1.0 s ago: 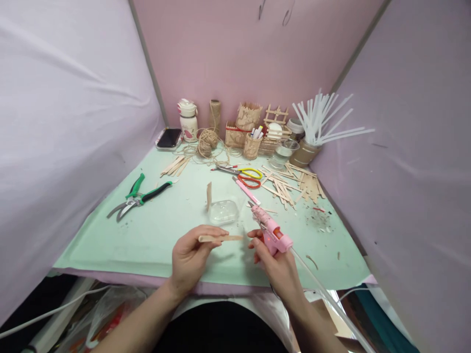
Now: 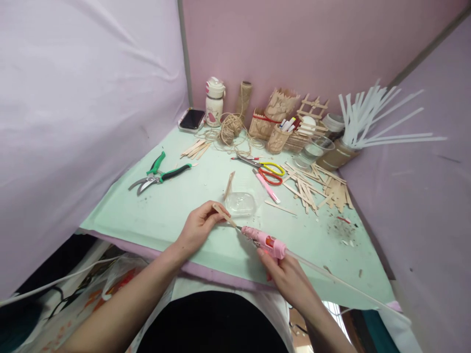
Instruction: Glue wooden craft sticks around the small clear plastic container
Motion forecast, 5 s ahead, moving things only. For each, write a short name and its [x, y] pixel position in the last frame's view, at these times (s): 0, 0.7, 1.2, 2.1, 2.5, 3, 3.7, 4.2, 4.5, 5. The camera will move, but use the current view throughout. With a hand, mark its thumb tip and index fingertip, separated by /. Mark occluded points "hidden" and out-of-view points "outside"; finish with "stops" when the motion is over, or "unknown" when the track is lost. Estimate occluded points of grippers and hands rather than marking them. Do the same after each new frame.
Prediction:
left hand: [224, 213]/[228, 215] [225, 219]/[233, 222] [225, 222]/[235, 226] [226, 221]/[232, 224] [225, 221]/[232, 224] [225, 222]/[233, 225] [224, 220]/[231, 223] stops
right hand: [260, 250]/[256, 247] [258, 249]/[252, 245] [255, 248]/[248, 233] stops

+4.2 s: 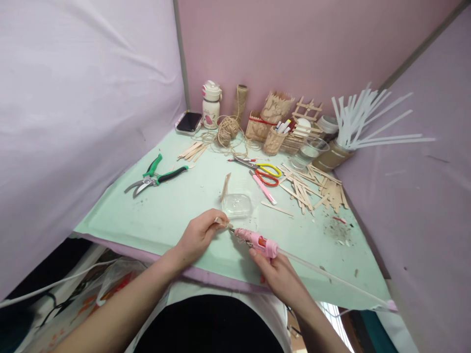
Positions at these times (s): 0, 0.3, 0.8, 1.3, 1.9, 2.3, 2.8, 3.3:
right hand: [252, 247]/[243, 236] [253, 247]/[245, 235] [252, 246]/[244, 233] [251, 245]/[245, 234] [250, 246]/[243, 237] [250, 249]/[243, 262] [252, 247]/[254, 272] [251, 246]/[245, 258]

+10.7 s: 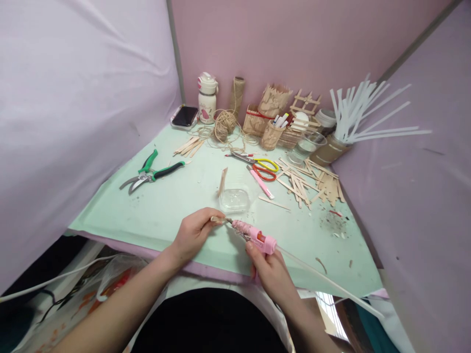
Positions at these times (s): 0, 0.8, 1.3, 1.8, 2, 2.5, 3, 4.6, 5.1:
pink hot glue gun: [255, 237] [255, 238] [255, 240] [255, 237] [255, 238] [256, 236] [255, 235] [254, 233] [266, 234]
wooden craft stick: [218, 220] [218, 219] [218, 219] [219, 220] [219, 220] [219, 219] [219, 219] [219, 219] [211, 209]
left hand: [218, 219]/[224, 219] [219, 219]/[224, 219] [219, 218]/[224, 219] [219, 219]/[224, 219] [219, 219]/[224, 219] [219, 219]/[224, 219] [218, 219]/[224, 219] [217, 218]/[223, 219] [208, 203]/[207, 203]
right hand: [247, 242]/[237, 246] [246, 242]/[237, 244] [246, 243]/[236, 245] [246, 240]/[239, 234] [246, 241]/[237, 239] [246, 240]/[238, 234] [246, 240]/[239, 229] [247, 238]/[240, 232] [257, 236]/[248, 251]

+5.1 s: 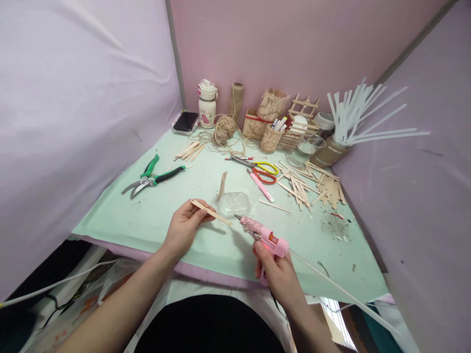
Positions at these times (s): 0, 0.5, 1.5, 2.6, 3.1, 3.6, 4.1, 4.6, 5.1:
pink hot glue gun: [266, 237] [265, 234] [264, 243] [250, 231] [256, 230] [258, 250] stops
wooden craft stick: [211, 213] [218, 226] [221, 234] [218, 266] [216, 262] [217, 247] stops
left hand: [208, 207]/[207, 207] [217, 218]/[216, 220] [222, 227]/[221, 226] [225, 258]/[228, 257] [223, 250]/[229, 251] [221, 237]/[226, 238] [224, 239]/[227, 241] stops
right hand: [257, 240]/[248, 254] [247, 240]/[248, 242] [246, 249]/[246, 232] [233, 235]/[235, 231] [239, 232]/[242, 221] [245, 252]/[239, 237] [245, 252]/[240, 247] [245, 253]/[240, 239] [244, 253]/[243, 255]

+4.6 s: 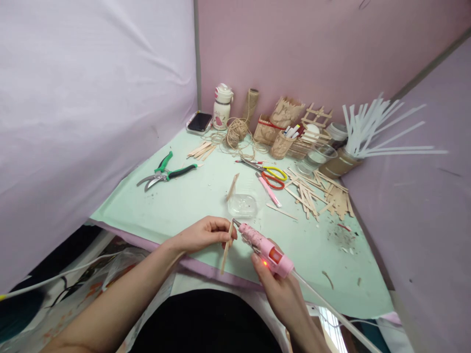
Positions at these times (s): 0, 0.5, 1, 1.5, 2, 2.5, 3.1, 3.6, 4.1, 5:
right hand: [254, 252]/[248, 239] [253, 253]/[251, 255] [250, 252]/[247, 237] [255, 254]/[248, 240] [253, 255]/[250, 257] [252, 255]/[247, 251] [252, 256]/[246, 251] [252, 254]/[249, 251] [254, 252]/[248, 240] [251, 254]/[249, 252]

